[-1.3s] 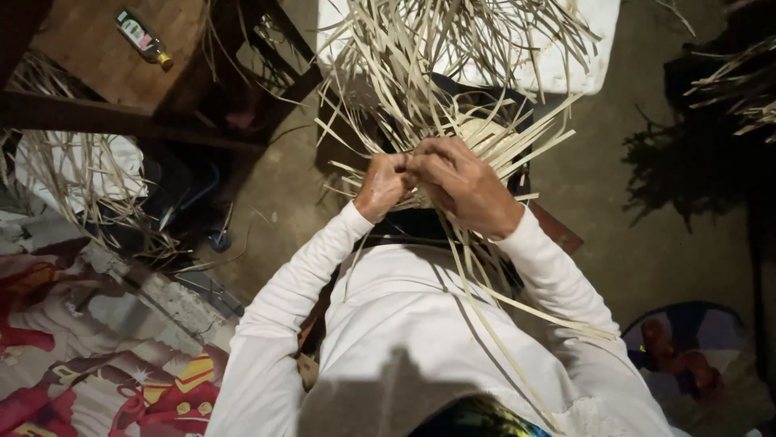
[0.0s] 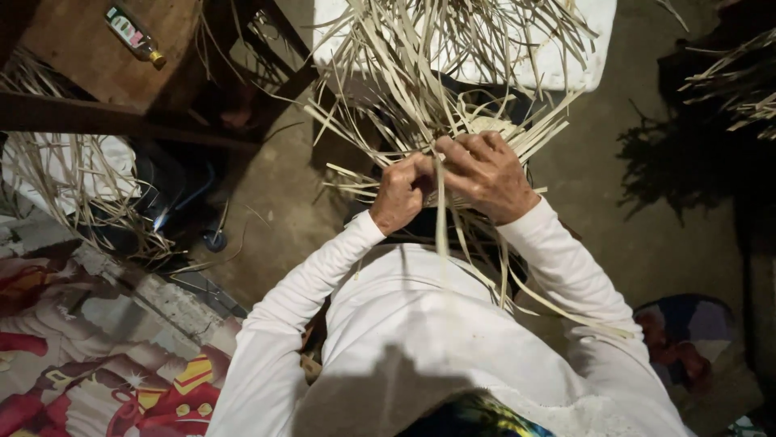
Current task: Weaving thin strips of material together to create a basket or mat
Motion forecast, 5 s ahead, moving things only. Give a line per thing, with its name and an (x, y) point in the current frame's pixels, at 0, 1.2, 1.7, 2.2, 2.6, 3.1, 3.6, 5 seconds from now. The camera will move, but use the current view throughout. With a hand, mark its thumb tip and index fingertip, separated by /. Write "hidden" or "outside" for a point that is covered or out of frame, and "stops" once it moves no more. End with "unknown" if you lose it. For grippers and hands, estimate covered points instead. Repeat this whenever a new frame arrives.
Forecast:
left hand: (431, 175)/(433, 182) (432, 170)/(431, 166) (432, 169)/(430, 167) (433, 173)/(437, 165) (434, 177)/(437, 175) (447, 166)/(438, 158) (439, 160)/(438, 168) (447, 160)/(450, 154)
right hand: (436, 160)/(443, 169) (445, 151)/(445, 150) (442, 144)/(445, 144) (443, 158)/(442, 160) (430, 159)/(444, 158) (455, 203)/(463, 208) (455, 165)/(451, 155) (448, 158)/(454, 151)

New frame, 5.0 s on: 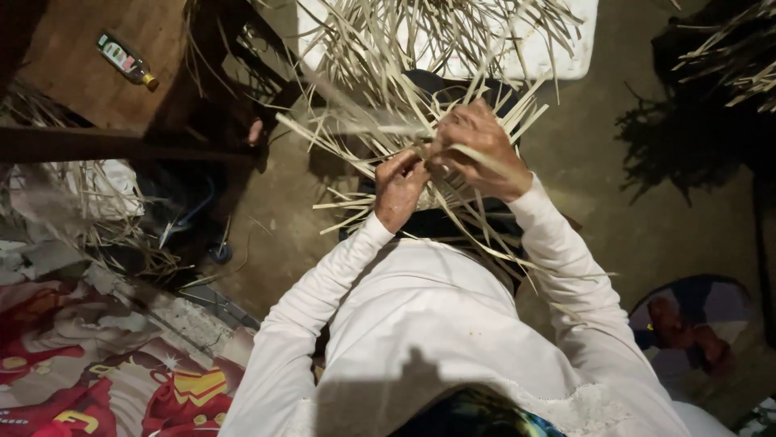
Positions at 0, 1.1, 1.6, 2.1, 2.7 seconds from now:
partly woven straw basket with loose strip ends: (434, 158) (438, 161) (436, 162) (441, 159) (446, 143)
left hand: (432, 158)/(434, 153) (442, 156)/(439, 160) (441, 170)/(440, 175) (444, 161)/(435, 161) (454, 133)/(454, 128)
right hand: (432, 157)/(437, 150) (447, 160)/(453, 164) (466, 156)/(457, 137) (443, 151)/(446, 133) (463, 163)/(448, 155)

